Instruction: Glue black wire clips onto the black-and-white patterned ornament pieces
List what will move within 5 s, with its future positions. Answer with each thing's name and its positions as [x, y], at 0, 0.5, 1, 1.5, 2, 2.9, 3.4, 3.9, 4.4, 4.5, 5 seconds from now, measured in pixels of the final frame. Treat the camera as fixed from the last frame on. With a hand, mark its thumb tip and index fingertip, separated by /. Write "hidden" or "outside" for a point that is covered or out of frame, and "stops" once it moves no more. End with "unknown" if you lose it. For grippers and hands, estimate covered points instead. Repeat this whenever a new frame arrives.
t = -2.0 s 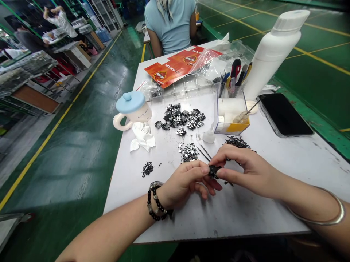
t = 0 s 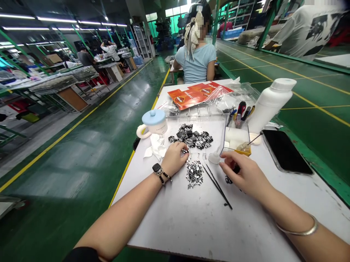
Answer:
black-and-white patterned ornament piece: [185, 151] [199, 170] [202, 174] [208, 180] [214, 190] [214, 190] [213, 190] [213, 190] [214, 190] [215, 191] [226, 222]
small white glue bottle: [214, 156] [215, 157] [225, 158] [251, 155] [249, 172] [247, 173] [249, 173] [250, 174] [254, 162] [241, 159] [218, 158]
left hand: [188, 153]/[189, 151] [202, 171]/[200, 163] [209, 182]/[205, 171] [213, 189]/[210, 177] [218, 201]/[216, 187] [219, 202]/[216, 186] [218, 203]/[216, 187] [219, 202]/[216, 187] [219, 203]/[216, 187] [220, 204]/[217, 188] [226, 240]/[233, 219]
right hand: [222, 164]/[221, 159] [213, 160]/[217, 157] [225, 158]/[234, 165] [251, 153]/[254, 161] [244, 171]/[251, 178] [240, 175]/[245, 178] [245, 174]/[251, 178] [244, 173]/[251, 177] [251, 160]/[257, 161] [238, 158]/[247, 158] [219, 166]/[226, 164]

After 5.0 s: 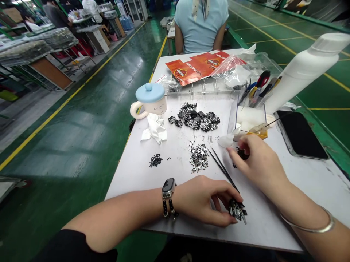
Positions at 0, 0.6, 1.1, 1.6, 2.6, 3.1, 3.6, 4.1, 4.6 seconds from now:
black-and-white patterned ornament piece: [236, 210] [237, 214] [219, 166] [222, 171] [218, 167] stops
small black wire clip: hidden hidden [222, 153] [223, 157] [225, 163] [223, 162] [223, 164] [224, 165] hidden
left hand: [237, 228]/[243, 206] [234, 228]/[243, 210] [222, 178]/[218, 157] [225, 187]/[224, 165] [219, 176]/[222, 160] [220, 177]/[224, 157] [221, 179]/[221, 157] [221, 179]/[222, 160] [222, 179]/[223, 161]
right hand: [227, 151]/[236, 148] [212, 162]/[210, 164] [225, 154]/[224, 156] [225, 160]/[227, 161] [232, 165]/[231, 159] [227, 169]/[226, 164] [227, 171]/[225, 166] [228, 172]/[226, 168] [226, 172]/[225, 170]

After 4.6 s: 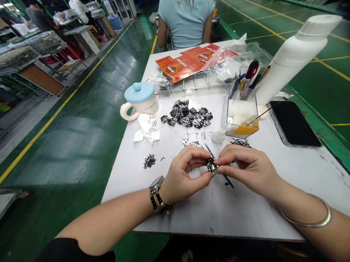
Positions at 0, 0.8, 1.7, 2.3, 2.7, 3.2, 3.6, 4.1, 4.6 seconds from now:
left hand: [213, 176]/[213, 158] [214, 176]/[212, 158] [215, 176]/[209, 159] [214, 176]/[207, 160] [213, 174]/[205, 160] [214, 176]/[208, 160] stops

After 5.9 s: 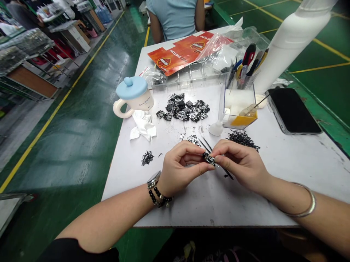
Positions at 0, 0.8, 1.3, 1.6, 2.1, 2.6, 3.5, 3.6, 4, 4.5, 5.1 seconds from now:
right hand: [214, 157]/[212, 160] [220, 163]/[212, 164] [218, 163]/[211, 163] [219, 166]/[215, 164] [220, 165]/[217, 165] [219, 164]/[217, 164] [214, 158]/[213, 163] stops

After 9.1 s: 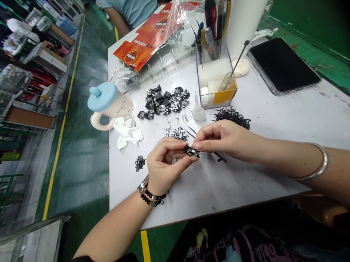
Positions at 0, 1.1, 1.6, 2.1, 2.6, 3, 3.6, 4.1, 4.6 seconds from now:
black-and-white patterned ornament piece: [191, 151] [191, 152] [189, 150] [189, 151] [190, 151] [190, 153] [193, 157] [192, 159] [193, 161]
left hand: [196, 160]/[188, 148] [198, 162]/[188, 150] [196, 159]/[185, 148] [197, 160]/[185, 147] [197, 161]/[186, 148] [197, 164]/[187, 149] [197, 166]/[187, 153] [197, 169]/[187, 155] [198, 171]/[187, 159]
right hand: [192, 150]/[196, 152] [193, 149]/[196, 155] [197, 151]/[195, 156] [195, 149]/[195, 153] [193, 148]/[194, 151] [192, 150]/[194, 152] [201, 157]/[196, 156] [203, 160]/[197, 159] [203, 161]/[199, 162]

